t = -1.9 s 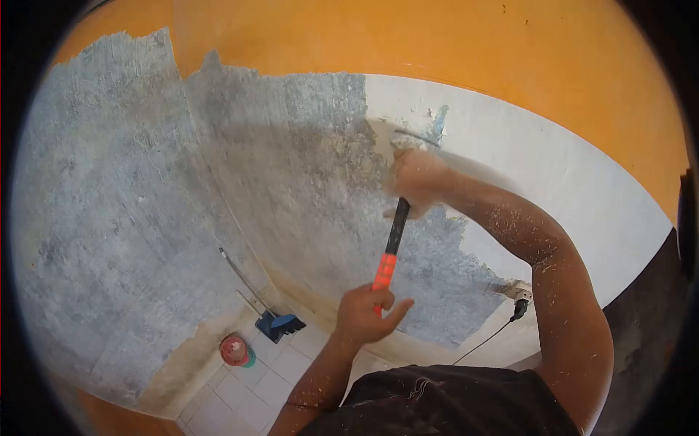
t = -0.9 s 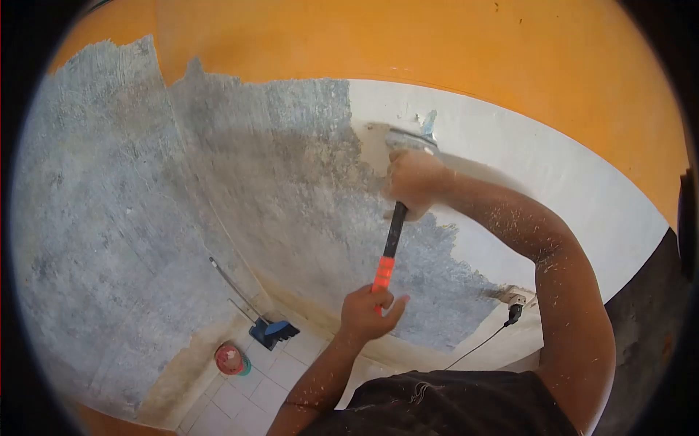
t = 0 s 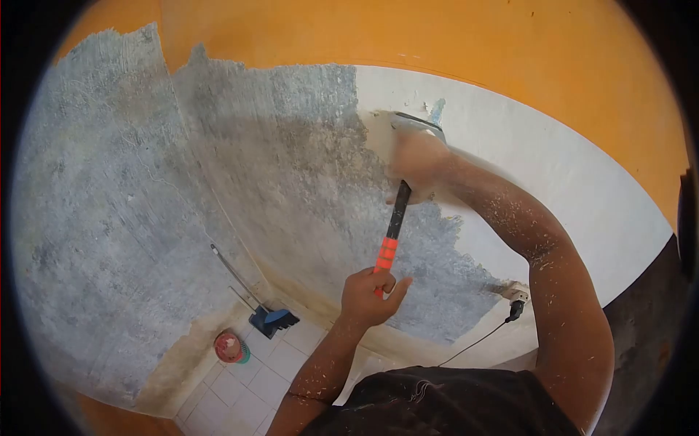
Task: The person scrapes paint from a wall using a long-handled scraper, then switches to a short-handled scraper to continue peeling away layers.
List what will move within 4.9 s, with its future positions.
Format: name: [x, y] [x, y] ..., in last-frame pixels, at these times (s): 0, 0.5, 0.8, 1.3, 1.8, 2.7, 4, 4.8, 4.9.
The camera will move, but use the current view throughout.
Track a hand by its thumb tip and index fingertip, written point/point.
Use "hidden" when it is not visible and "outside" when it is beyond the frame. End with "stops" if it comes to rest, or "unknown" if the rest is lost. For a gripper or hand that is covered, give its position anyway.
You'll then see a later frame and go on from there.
paint scraper with orange and black handle: [401, 203] [394, 184] [397, 190] [392, 201] [390, 180] [390, 190] [412, 229] [401, 230] [402, 233]
left hand: [405, 281]/[384, 294] [407, 269]/[383, 280] [404, 273]/[378, 286] [395, 281]/[366, 293] [398, 258]/[373, 273] [368, 264]/[360, 242] [400, 298]/[392, 288] [396, 283]/[399, 299] [397, 283]/[398, 300]
right hand: [401, 199]/[413, 177] [400, 180]/[407, 159] [399, 178]/[410, 156] [395, 183]/[401, 163] [394, 174]/[406, 152] [405, 175]/[401, 163] [434, 185]/[411, 186] [415, 178]/[398, 188] [414, 179]/[399, 189]

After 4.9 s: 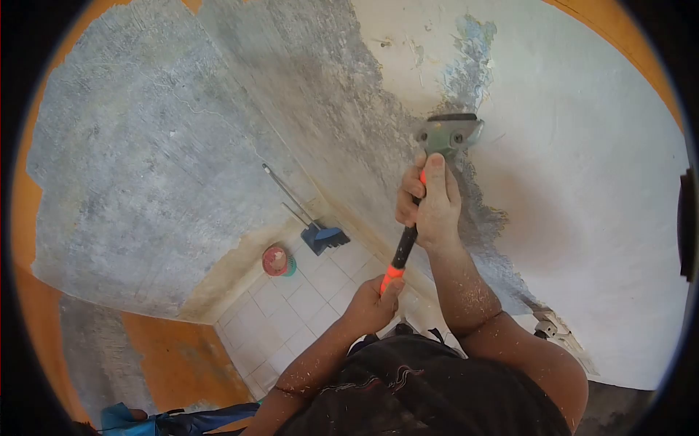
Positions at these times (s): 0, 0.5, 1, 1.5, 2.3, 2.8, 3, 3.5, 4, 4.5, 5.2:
paint scraper with orange and black handle: [413, 222] [404, 212] [402, 217] [383, 199] [387, 209] [385, 197] [384, 193] [380, 199] [374, 176] [381, 198] [370, 174]
left hand: [397, 277]/[395, 295] [395, 271]/[392, 294] [392, 273]/[386, 288] [378, 262]/[373, 281] [370, 261]/[361, 270] [368, 254]/[356, 258] [371, 251]/[360, 255] [364, 248]/[352, 251] [368, 235]/[357, 242] [369, 247]/[357, 255] [371, 235]/[359, 249]
right hand: [439, 152]/[414, 163] [426, 139]/[411, 163] [420, 144]/[403, 161] [402, 139]/[387, 158] [418, 144]/[398, 165] [420, 141]/[394, 159] [418, 141]/[394, 163] [417, 140]/[390, 159] [411, 117]/[382, 137] [414, 135]/[389, 158] [396, 115]/[379, 143]

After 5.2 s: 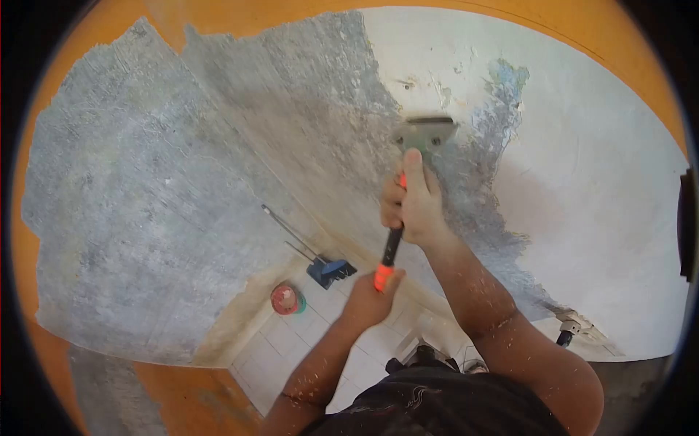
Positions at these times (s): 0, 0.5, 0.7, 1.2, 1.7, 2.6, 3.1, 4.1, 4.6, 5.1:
paint scraper with orange and black handle: [398, 218] [396, 229] [386, 207] [397, 236] [435, 255] [449, 245] [438, 255] [444, 263] [426, 238] [430, 249]
left hand: [402, 276]/[390, 290] [394, 278]/[381, 293] [395, 266]/[384, 284] [396, 281]/[385, 299] [404, 322]/[394, 306] [417, 337]/[422, 316] [397, 349]/[404, 328] [421, 338]/[422, 325] [413, 317]/[412, 305] [413, 322]/[410, 315]
right hand: [422, 158]/[407, 188] [414, 159]/[401, 190] [402, 141]/[391, 170] [409, 167]/[401, 197] [455, 199]/[446, 221] [451, 181]/[457, 200] [445, 179]/[456, 196] [438, 189]/[450, 195] [417, 174]/[432, 179] [421, 185]/[435, 189]

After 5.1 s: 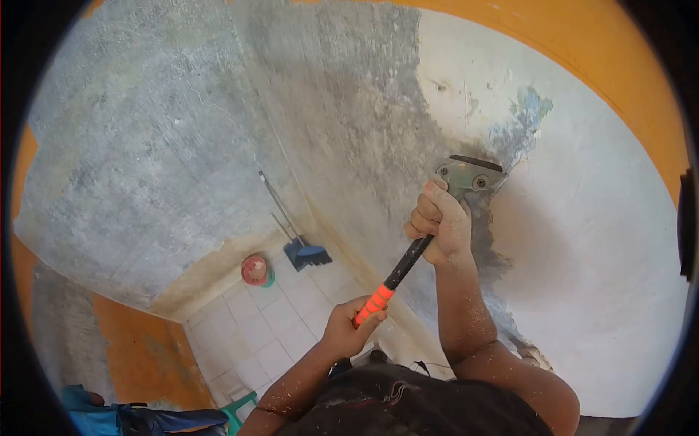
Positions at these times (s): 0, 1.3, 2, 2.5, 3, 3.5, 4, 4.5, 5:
paint scraper with orange and black handle: [419, 244] [402, 225] [408, 213] [409, 230] [412, 200] [412, 218] [417, 235] [411, 206] [402, 202]
left hand: [383, 313]/[381, 307] [364, 292]/[361, 290] [371, 284]/[363, 286] [375, 292]/[366, 292] [379, 280]/[372, 288] [377, 290]/[371, 298] [386, 300]/[376, 310] [383, 289]/[371, 296] [378, 277]/[366, 287]
right hand: [429, 180]/[440, 188] [410, 163]/[424, 173] [417, 152]/[431, 161] [420, 167]/[432, 176] [421, 140]/[434, 150] [419, 156]/[433, 164] [416, 171]/[428, 178] [415, 147]/[425, 151] [408, 139]/[421, 144]

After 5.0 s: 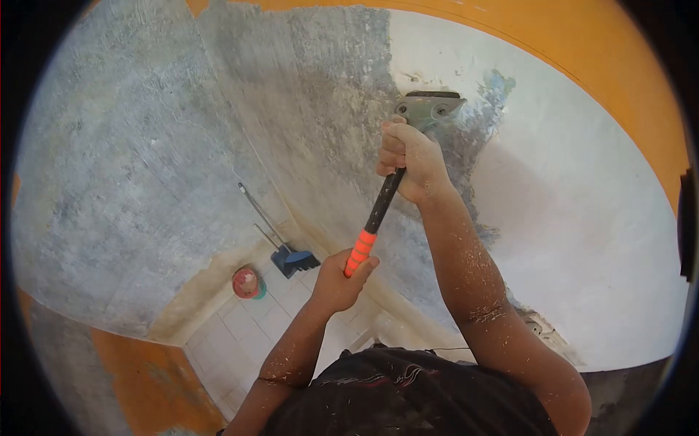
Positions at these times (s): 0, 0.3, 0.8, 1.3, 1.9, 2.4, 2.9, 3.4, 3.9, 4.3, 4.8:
paint scraper with orange and black handle: [389, 187] [390, 207] [365, 198] [371, 191] [382, 196] [370, 202] [377, 196] [383, 207] [366, 177] [365, 172] [380, 195]
left hand: [374, 262]/[364, 274] [355, 283]/[356, 263] [338, 265]/[337, 249] [327, 253]/[339, 242] [340, 252]/[350, 252] [329, 253]/[334, 245] [347, 251]/[346, 241] [349, 257]/[355, 250] [333, 235]/[335, 229] [335, 226]/[335, 222] [345, 242]/[342, 236]
right hand: [388, 128]/[400, 131] [393, 148]/[401, 151] [365, 197]/[382, 175] [381, 181]/[385, 169] [397, 186]/[403, 181] [383, 192]/[388, 186] [393, 188]/[398, 180] [392, 194]/[397, 183] [387, 178]/[393, 167] [378, 168]/[382, 158] [392, 180]/[397, 172]

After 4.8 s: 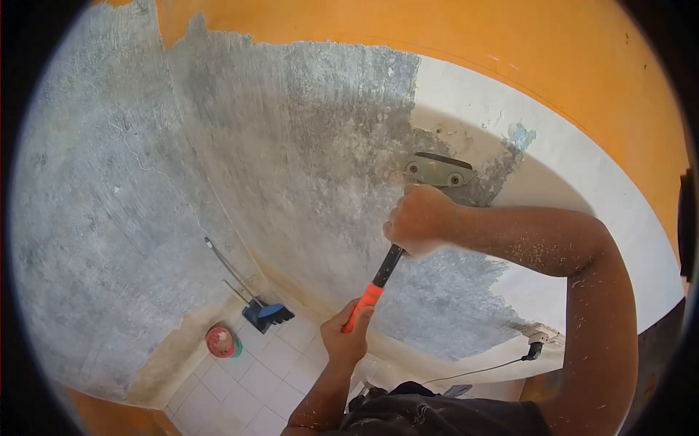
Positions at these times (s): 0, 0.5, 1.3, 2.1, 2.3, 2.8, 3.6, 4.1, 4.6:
paint scraper with orange and black handle: [398, 249] [381, 220] [389, 257] [384, 242] [371, 232] [368, 224] [373, 274] [452, 263] [456, 260]
left hand: [364, 301]/[358, 294] [351, 278]/[347, 275] [381, 327]/[379, 319] [368, 311]/[367, 303] [359, 308]/[354, 297] [362, 303]/[359, 296] [361, 336]/[359, 333] [421, 343]/[416, 320] [432, 336]/[428, 317]
right hand: [410, 233]/[416, 224] [401, 217]/[405, 208] [397, 246]/[396, 240] [392, 213]/[393, 205] [385, 220]/[384, 213] [385, 211]/[384, 204] [388, 259]/[391, 253] [464, 247]/[470, 238] [472, 242]/[477, 236]

